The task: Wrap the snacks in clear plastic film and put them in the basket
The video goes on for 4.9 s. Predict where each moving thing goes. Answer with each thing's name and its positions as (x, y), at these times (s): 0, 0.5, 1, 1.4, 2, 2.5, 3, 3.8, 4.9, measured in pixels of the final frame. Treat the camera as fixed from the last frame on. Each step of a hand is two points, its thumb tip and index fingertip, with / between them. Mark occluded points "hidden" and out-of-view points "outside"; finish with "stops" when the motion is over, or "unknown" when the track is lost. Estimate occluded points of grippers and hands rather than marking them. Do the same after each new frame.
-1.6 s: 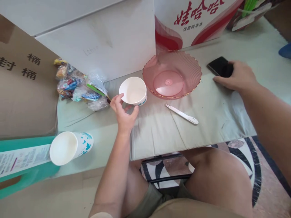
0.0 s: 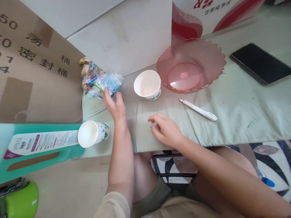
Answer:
white utility knife: (198, 110) (198, 110) (198, 110) (198, 110) (185, 103) (172, 120) (165, 122) (184, 108) (196, 102)
bunch of blue, white and green snack packets: (109, 84) (89, 100) (151, 120) (153, 117) (150, 113) (151, 116) (151, 112) (164, 121) (167, 121)
clear plastic film sheet: (110, 83) (91, 99) (151, 122) (153, 120) (150, 113) (151, 116) (152, 112) (163, 122) (158, 123)
left hand: (118, 94)/(108, 86) (88, 108)/(73, 104) (145, 114)/(136, 101) (150, 114)/(143, 100) (155, 119)/(150, 111) (157, 122)/(146, 110) (155, 120)/(152, 113) (163, 123)/(155, 115) (129, 107)/(127, 111)
right hand: (152, 127)/(147, 123) (155, 127)/(151, 121) (158, 138)/(157, 116) (159, 130)/(160, 117) (179, 113)/(181, 107) (168, 120)/(166, 122) (158, 121)/(163, 133) (184, 114)/(182, 110) (193, 113)/(191, 118)

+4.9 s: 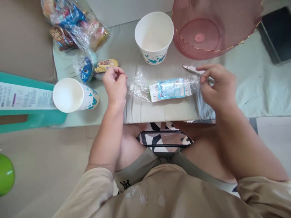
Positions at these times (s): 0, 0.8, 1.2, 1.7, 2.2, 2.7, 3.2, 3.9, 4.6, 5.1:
bunch of blue, white and green snack packets: (170, 89) (172, 90) (171, 89) (172, 89) (172, 89) (172, 89) (164, 94) (169, 81) (240, 19) (207, 31)
clear plastic film sheet: (161, 88) (164, 82) (172, 83) (175, 86) (171, 88) (168, 90) (167, 91) (165, 85) (172, 91) (167, 92)
left hand: (124, 67)/(121, 73) (132, 65)/(128, 67) (149, 80)/(146, 66) (140, 73)/(141, 72) (139, 69)/(135, 67) (141, 89)/(141, 84) (140, 86)/(134, 86) (142, 70)/(147, 76) (133, 73)/(132, 74) (133, 82)/(134, 71)
right hand: (202, 81)/(200, 85) (206, 66)/(202, 60) (183, 89)/(183, 79) (163, 126)/(163, 129) (161, 119)/(153, 112) (168, 108)/(160, 105) (163, 105)/(163, 80) (171, 95)/(174, 69) (266, 0)/outside (175, 97)/(166, 87)

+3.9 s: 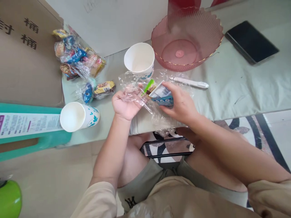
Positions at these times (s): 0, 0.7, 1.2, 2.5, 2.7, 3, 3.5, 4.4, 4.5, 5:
bunch of blue, white and green snack packets: (159, 93) (207, 38) (184, 49) stops
clear plastic film sheet: (155, 98) (162, 102) (158, 104) (149, 93) (149, 97) (154, 99) (155, 106) (162, 96) (160, 95) (155, 96)
left hand: (132, 89)/(138, 93) (126, 91)/(126, 92) (128, 98)/(128, 89) (122, 86)/(119, 91) (124, 90)/(122, 93) (129, 93)/(127, 95) (137, 107)/(137, 98) (146, 83)/(149, 89) (153, 91)/(151, 94) (152, 105)/(155, 98)
right hand: (162, 105)/(160, 83) (218, 27)/(223, 18) (165, 107)/(156, 99) (175, 90)/(176, 93) (177, 93)/(176, 94) (181, 89)/(181, 95) (177, 98)/(170, 82) (167, 98)/(170, 99) (166, 98)/(169, 99) (161, 102)/(158, 92)

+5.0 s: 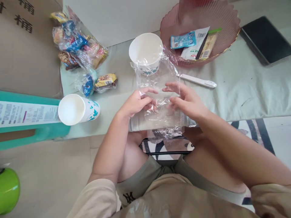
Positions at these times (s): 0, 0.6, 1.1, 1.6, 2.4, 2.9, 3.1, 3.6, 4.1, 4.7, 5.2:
clear plastic film sheet: (159, 92) (163, 105) (160, 103) (159, 93) (159, 90) (160, 92) (158, 93) (158, 90) (158, 91) (158, 94) (160, 93)
left hand: (155, 102)/(159, 95) (153, 97)/(152, 97) (152, 92)/(149, 85) (151, 93)/(156, 90) (147, 82)/(143, 91) (150, 83)/(145, 90) (148, 82)/(144, 91) (146, 84)/(143, 88) (147, 80)/(141, 86) (153, 92)/(150, 83) (155, 99)/(153, 93)
right hand: (166, 99)/(163, 88) (171, 91)/(173, 96) (168, 92)/(173, 78) (166, 95)/(170, 89) (166, 96)/(172, 96) (170, 96)/(173, 98) (169, 96)/(173, 99) (169, 96)/(171, 97) (170, 95)/(172, 96) (165, 96)/(171, 97) (167, 93)/(172, 94)

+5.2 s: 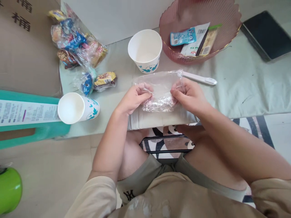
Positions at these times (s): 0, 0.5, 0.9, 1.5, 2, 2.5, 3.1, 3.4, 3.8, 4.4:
white utility knife: (197, 78) (197, 78) (197, 78) (197, 78) (197, 78) (197, 78) (197, 78) (197, 78) (185, 79) (166, 88)
clear plastic film sheet: (159, 91) (160, 97) (160, 88) (173, 85) (138, 47) (142, 51) (145, 54) stops
brown and yellow snack bars: (105, 80) (105, 80) (105, 80) (105, 80) hidden hidden (110, 78) (150, 91) (172, 83) (158, 82)
smaller clear plastic film wrapper: (105, 81) (105, 81) (105, 81) (105, 81) hidden hidden (110, 79) (150, 91) (171, 82) (158, 82)
left hand: (154, 97)/(152, 91) (146, 87)/(142, 93) (138, 80)/(135, 79) (177, 86)/(172, 79) (133, 60)/(133, 55) unknown
right hand: (167, 91)/(172, 91) (178, 77)/(174, 93) (171, 95)/(171, 93) (175, 89)/(176, 78) (171, 95)/(165, 94) (172, 95)/(164, 95) (160, 105)/(154, 105) (180, 86)/(175, 85) (189, 86)/(184, 82) (164, 89)/(169, 99)

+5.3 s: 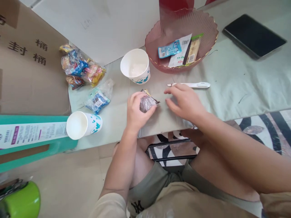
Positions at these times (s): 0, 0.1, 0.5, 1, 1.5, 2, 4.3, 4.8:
brown and yellow snack bars: (148, 102) (148, 102) (155, 104) (152, 99) (152, 99) (159, 113) (157, 107) (157, 107)
smaller clear plastic film wrapper: (148, 103) (147, 103) (149, 106) (153, 99) (151, 102) (149, 120) (160, 109) (150, 114)
left hand: (154, 106)/(147, 97) (149, 102)/(144, 98) (140, 101)/(137, 100) (125, 103)/(129, 101) (135, 109)/(135, 111) (137, 130)/(137, 128) (148, 110)/(146, 109) (152, 131)/(147, 139)
right hand: (167, 98)/(163, 94) (162, 105)/(156, 99) (163, 105)/(158, 99) (183, 93)/(179, 95) (168, 102)/(164, 102) (166, 123)/(173, 125) unknown

